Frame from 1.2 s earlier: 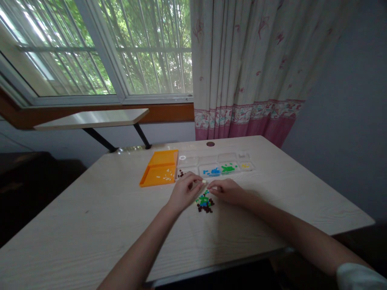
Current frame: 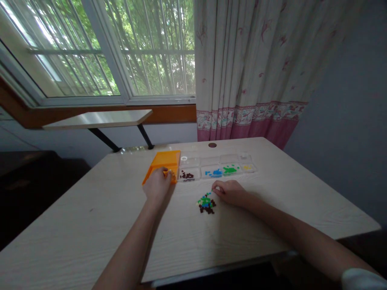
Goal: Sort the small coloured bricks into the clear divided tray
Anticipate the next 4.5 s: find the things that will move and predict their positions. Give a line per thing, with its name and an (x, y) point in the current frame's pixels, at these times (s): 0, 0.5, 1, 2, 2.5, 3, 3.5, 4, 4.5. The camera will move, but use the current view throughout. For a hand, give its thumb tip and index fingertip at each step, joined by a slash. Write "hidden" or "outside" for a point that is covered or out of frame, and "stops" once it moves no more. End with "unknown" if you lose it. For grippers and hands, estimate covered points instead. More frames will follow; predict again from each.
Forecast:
small green brick: hidden (210, 191) (209, 191) (224, 171) (226, 171) hidden hidden hidden hidden
left hand: (169, 171)/(166, 171) (207, 193)/(209, 192) (206, 194)/(208, 195) (198, 200)/(196, 202) (198, 200)/(200, 202) (197, 199)/(199, 201) (199, 191)/(201, 190) (209, 189)/(208, 182) (210, 190)/(208, 186)
right hand: (215, 189)/(214, 189) (213, 192)/(212, 190) (212, 192)/(211, 191) (226, 174)/(224, 172) (227, 172)/(226, 171) (228, 169)/(227, 168) (225, 173)/(223, 172) (210, 189)/(210, 185) (212, 188)/(210, 186)

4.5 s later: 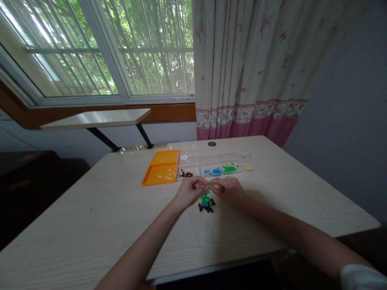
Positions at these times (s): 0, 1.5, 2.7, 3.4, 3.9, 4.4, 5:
small green brick: (208, 186) (229, 165) hidden hidden hidden hidden hidden
small white brick: hidden (199, 195) (209, 185) (198, 174) (196, 173) (168, 172) hidden
small brown brick: hidden hidden hidden (213, 203) (213, 203) (213, 202) (212, 193)
left hand: (210, 188)/(207, 185) (199, 195)/(198, 198) (210, 188)/(208, 188) (197, 176)/(197, 177) (195, 175)/(195, 175) (168, 169)/(166, 171) (194, 180)/(197, 179)
right hand: (212, 187)/(210, 185) (231, 165)/(231, 163) (212, 187)/(210, 186) (217, 205)/(215, 203) (218, 206)/(215, 205) (219, 205)/(215, 205) (214, 192)/(213, 194)

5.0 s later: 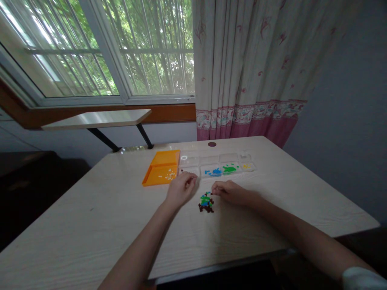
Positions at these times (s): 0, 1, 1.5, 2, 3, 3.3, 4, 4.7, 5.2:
small brown brick: (212, 193) (203, 178) (200, 173) (196, 170) hidden hidden hidden hidden hidden
small blue brick: hidden (209, 192) (209, 192) (209, 192) (209, 190) (208, 189) (221, 174) (223, 172) hidden
left hand: (195, 180)/(197, 179) (202, 180)/(203, 180) (197, 177)/(198, 176) (193, 174)/(194, 173) (205, 191)/(208, 191) (205, 190)/(207, 190) (202, 214)/(193, 206) (201, 207)/(196, 206) (204, 208)/(197, 206)
right hand: (214, 192)/(213, 195) (213, 187)/(212, 187) (213, 191)/(212, 191) (213, 192)/(211, 191) (211, 190)/(209, 189) (211, 190)/(210, 188) (222, 175)/(220, 175) (225, 173)/(224, 173) (222, 171)/(221, 170)

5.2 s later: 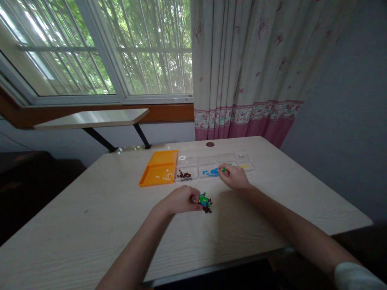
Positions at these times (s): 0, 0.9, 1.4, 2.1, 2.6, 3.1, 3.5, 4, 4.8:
small brown brick: (200, 205) (206, 188) (207, 188) (207, 187) (191, 170) (187, 168) hidden hidden hidden
small brown brick: hidden hidden hidden hidden (211, 201) (212, 200) (210, 192) (209, 187) (195, 173)
left hand: (202, 209)/(195, 207) (208, 191)/(206, 190) (208, 191)/(205, 190) (207, 190)/(207, 187) (190, 174)/(189, 170) (186, 172)/(185, 169) (182, 173)/(183, 170) (206, 189)/(207, 188) (193, 177)/(193, 176)
right hand: (220, 171)/(219, 170) (208, 191)/(206, 190) (209, 190)/(208, 189) (208, 189)/(209, 191) (217, 199)/(211, 201) (216, 199)/(213, 200) (213, 192)/(213, 192) (211, 187)/(211, 188) (215, 202)/(214, 201)

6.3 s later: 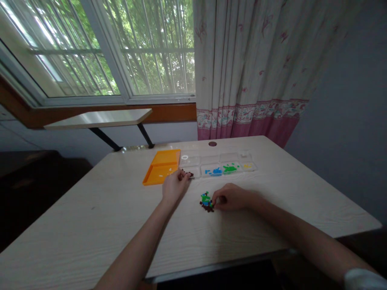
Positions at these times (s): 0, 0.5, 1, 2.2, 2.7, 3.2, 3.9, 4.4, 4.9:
small brown brick: (213, 206) (211, 187) (210, 188) (199, 175) (198, 174) (182, 167) hidden hidden hidden
small green brick: hidden hidden hidden (210, 199) (214, 198) (215, 196) (211, 191) (210, 189) (217, 178)
left hand: (189, 174)/(186, 179) (208, 192)/(209, 189) (208, 190)/(209, 187) (198, 178)/(198, 175) (198, 178)/(197, 174) (185, 171)/(183, 168) (208, 194)/(210, 191) (206, 191)/(208, 189) (201, 189)/(207, 187)
right hand: (218, 207)/(213, 206) (211, 188)/(213, 191) (211, 186)/(212, 191) (217, 196)/(210, 197) (220, 198)/(216, 197) (219, 195)/(216, 194) (213, 193)/(212, 189) (212, 192)/(211, 187) (218, 180)/(217, 177)

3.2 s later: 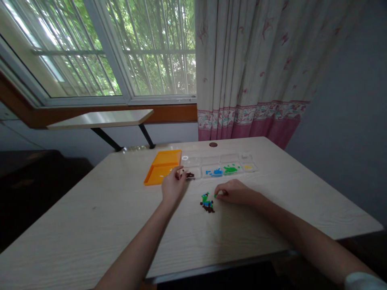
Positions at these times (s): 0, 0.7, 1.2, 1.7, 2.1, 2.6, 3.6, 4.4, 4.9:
small green brick: (215, 197) (211, 192) (210, 190) (217, 179) (223, 175) (224, 174) hidden hidden hidden
small green brick: hidden hidden hidden hidden hidden hidden (205, 194) (210, 188) (223, 173)
left hand: (185, 172)/(183, 168) (208, 194)/(211, 191) (206, 192)/(208, 190) (202, 190)/(207, 188) (200, 194)/(208, 193) (201, 191)/(205, 189) (203, 192)/(206, 194) (211, 187)/(208, 192) (205, 196)/(204, 196)
right hand: (219, 196)/(216, 195) (213, 194)/(213, 190) (212, 192)/(212, 188) (218, 181)/(218, 178) (224, 176)/(223, 174) (225, 176)/(224, 173) (220, 179)/(218, 177) (212, 190)/(210, 187) (223, 176)/(221, 173)

